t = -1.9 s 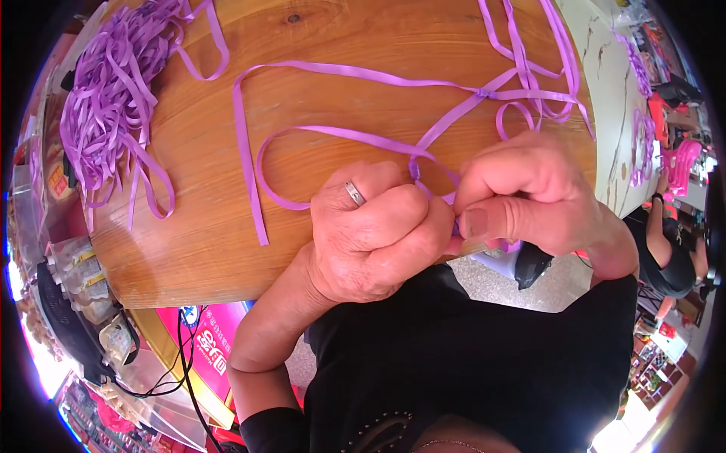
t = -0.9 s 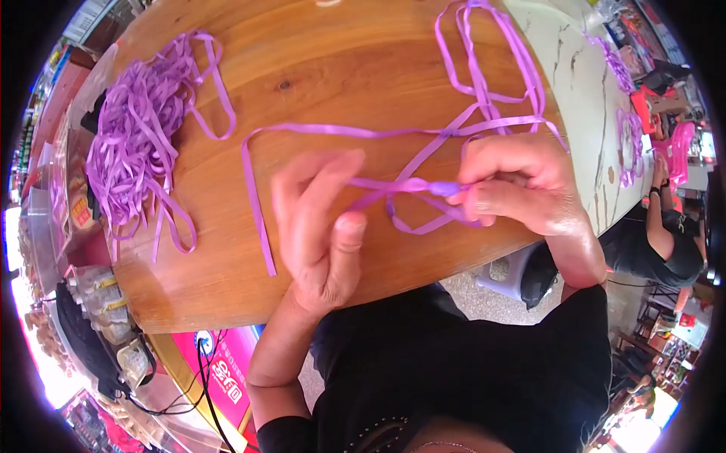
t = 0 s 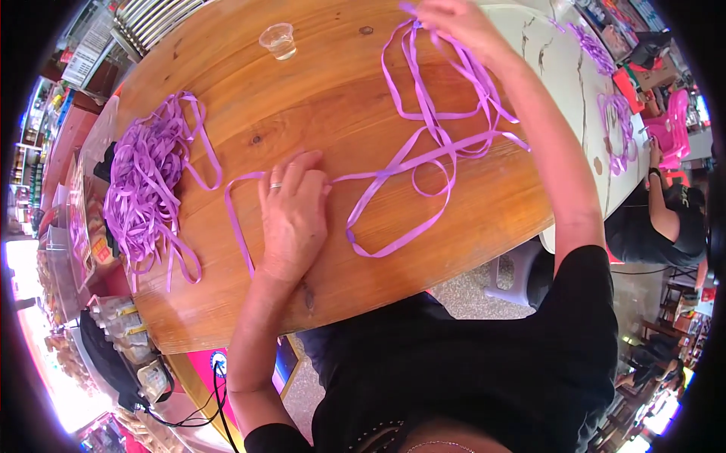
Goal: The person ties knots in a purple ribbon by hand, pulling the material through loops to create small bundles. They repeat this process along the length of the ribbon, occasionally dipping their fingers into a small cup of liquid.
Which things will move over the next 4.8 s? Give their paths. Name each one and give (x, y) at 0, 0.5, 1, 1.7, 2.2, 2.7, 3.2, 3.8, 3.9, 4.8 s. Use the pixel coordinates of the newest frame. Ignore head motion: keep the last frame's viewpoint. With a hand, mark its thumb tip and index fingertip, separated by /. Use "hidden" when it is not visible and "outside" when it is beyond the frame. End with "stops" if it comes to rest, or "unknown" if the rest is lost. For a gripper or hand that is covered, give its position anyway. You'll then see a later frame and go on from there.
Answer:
purple ribbon with knotted end: (471, 68) (469, 71) (477, 112) hidden hidden hidden hidden hidden hidden hidden
bunch of purple ribbon loops: (425, 96) (424, 93) (485, 107) (555, 136) stops
purple ribbon loop: (399, 202) (399, 202) (399, 202) (399, 202) (399, 202) (408, 190) (372, 195) (371, 151) (368, 170) (373, 148)
long purple ribbon strand: (259, 176) (226, 223) (260, 213) (251, 208) (212, 210) (194, 198) stops
left hand: (323, 190)/(319, 177) (179, 218)/(172, 204) (244, 213)/(242, 189) (240, 211)/(233, 192) (265, 202)/(264, 197) (359, 223)/(343, 211) (344, 226)/(342, 222) (233, 197)/(245, 171) (221, 203)/(234, 171) (231, 208)/(235, 179)
right hand: (419, 10)/(419, 13) (381, 62)/(406, 21) (465, 66)/(471, 57) (610, 125)/(615, 122) (445, 179)/(431, 157) (447, 150)/(444, 129) (427, 162)/(423, 152) (498, 113)/(463, 110) (501, 113)/(467, 108) (509, 97)/(492, 88)

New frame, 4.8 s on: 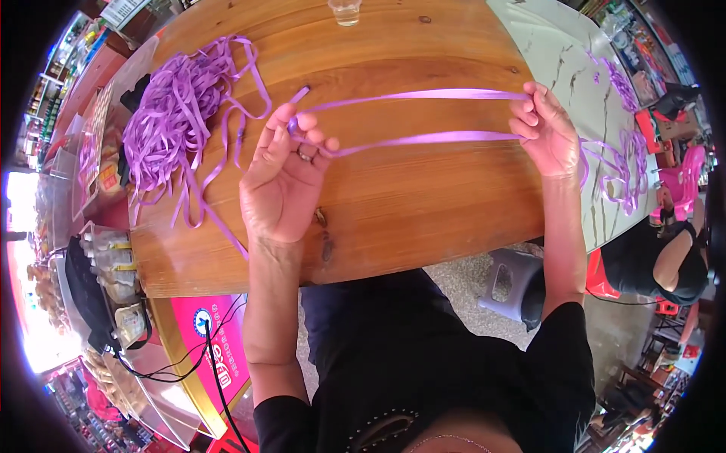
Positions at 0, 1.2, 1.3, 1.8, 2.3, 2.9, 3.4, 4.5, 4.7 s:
purple ribbon loop: (420, 116) (408, 120) (412, 124) (424, 113) (423, 115) (418, 129) (401, 133) stops
purple ribbon with slider bead: hidden hidden hidden hidden hidden (90, 156) (90, 156) (68, 146) (52, 110)
left hand: (278, 133)/(290, 107) (283, 123)/(278, 92) (299, 125)/(288, 95) (305, 118)/(306, 110) (300, 128)/(307, 97) (324, 134)/(315, 120) (97, 145)/(95, 145) unknown
right hand: (545, 97)/(532, 86) (530, 111)/(519, 101) (542, 111)/(532, 99) (561, 106)/(552, 94) (554, 106)/(542, 95) (516, 118)/(510, 112) (503, 114)/(502, 104) (511, 119)/(507, 110) (515, 113)/(508, 104)

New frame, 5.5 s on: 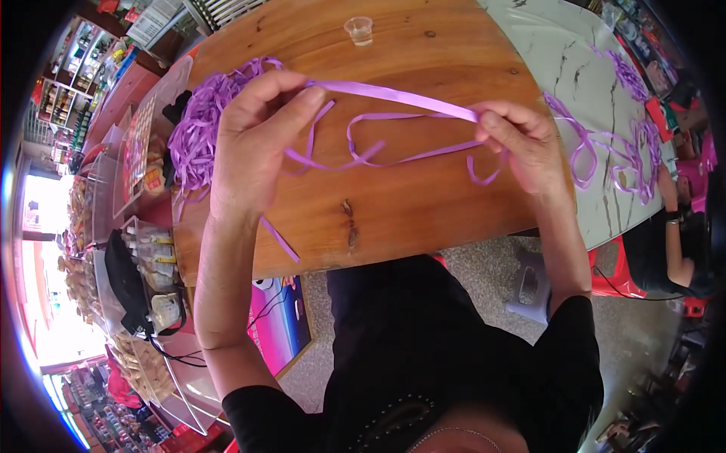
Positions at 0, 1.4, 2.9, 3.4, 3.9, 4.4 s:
purple ribbon with slider bead: (363, 91) (331, 119) stops
left hand: (313, 93)/(313, 81) (400, 126)/(401, 117) (407, 127)/(405, 119) (408, 128)/(408, 121) (410, 134)/(413, 129) (408, 134)/(407, 131)
right hand: (486, 121)/(473, 110) (436, 115)/(423, 100) (425, 128)/(408, 112) (419, 131)/(410, 108) (430, 141)/(415, 125) (429, 132)/(425, 114)

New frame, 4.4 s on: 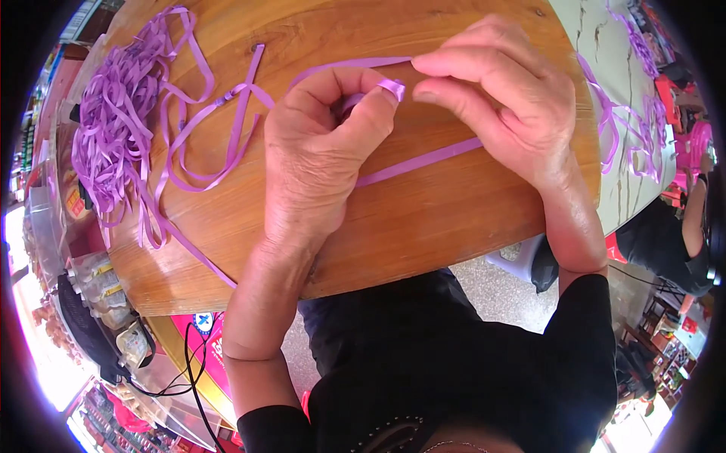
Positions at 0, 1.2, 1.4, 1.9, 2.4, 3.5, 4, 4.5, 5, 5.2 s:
left hand: (396, 96)/(392, 89) (396, 93)/(385, 70) (397, 94)/(391, 75) (389, 95)/(386, 74) (409, 107)/(408, 81) (399, 110)/(408, 89) (385, 103)/(398, 87) (399, 109)/(410, 94) (396, 99)/(402, 84) (394, 109)/(399, 91)
right hand: (434, 93)/(433, 61) (431, 91)/(432, 72) (425, 94)/(427, 77) (422, 99)/(420, 76) (434, 86)/(428, 77) (447, 95)/(442, 89) (428, 111)/(418, 69) (437, 117)/(441, 92) (451, 83)/(439, 59) (444, 113)/(428, 38)

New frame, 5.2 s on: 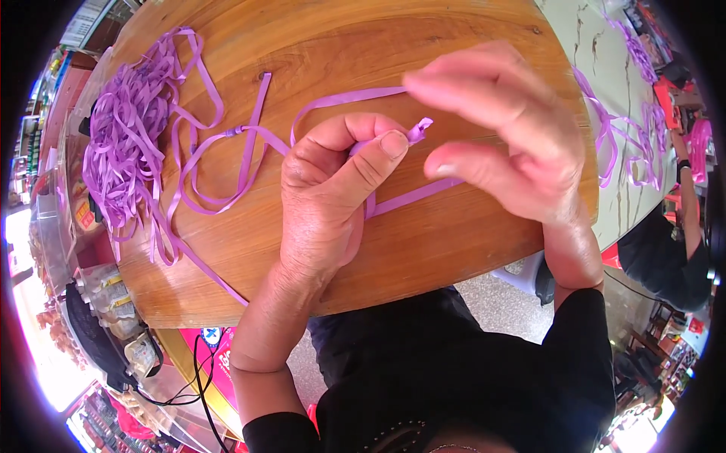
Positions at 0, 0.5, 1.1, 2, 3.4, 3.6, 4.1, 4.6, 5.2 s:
purple ribbon with slider bead: (250, 129) (253, 127) (239, 132) (214, 170) (259, 172) (263, 173) (271, 172) (267, 174) (279, 175)
left hand: (391, 146)/(395, 129) (382, 134)/(379, 121) (363, 137)/(373, 120) (80, 208)/(83, 182) (390, 104)/(385, 84) (430, 107)/(419, 79) (419, 121)/(421, 105) (409, 123)/(413, 111) (425, 121)/(423, 101)
right hand: (437, 149)/(419, 84) (442, 127)/(438, 102) (392, 174)/(365, 116) (496, 90)/(461, 58) (460, 114)/(451, 94) (455, 119)/(440, 97) (499, 90)/(488, 54) (463, 126)/(458, 102) (449, 129)/(427, 99)

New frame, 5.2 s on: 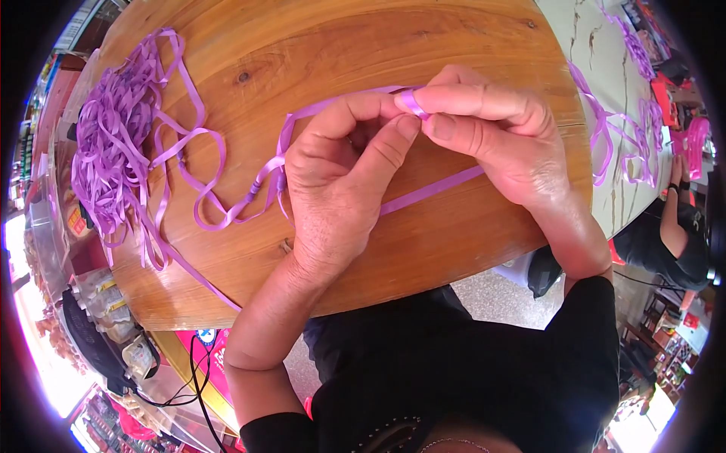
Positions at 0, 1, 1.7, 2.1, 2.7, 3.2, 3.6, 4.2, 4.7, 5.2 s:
purple ribbon with slider bead: (256, 187) (268, 185) (268, 190) (273, 188) (286, 193) stops
left hand: (407, 124)/(405, 103) (405, 129)/(409, 114) (410, 129)/(406, 110) (417, 134)/(414, 113) (411, 132)/(415, 110) (412, 144)/(420, 119) (398, 129)/(408, 115) (411, 141)/(417, 122) (409, 147)/(417, 127) (431, 160)/(431, 125)
right hand: (433, 133)/(409, 102) (435, 131)/(410, 102) (462, 148)/(465, 106) (459, 123)/(452, 114) (445, 118)/(438, 117) (447, 123)/(435, 121) (446, 125)/(440, 107) (444, 152)/(441, 129) (444, 148)/(443, 125) (463, 141)/(467, 133)

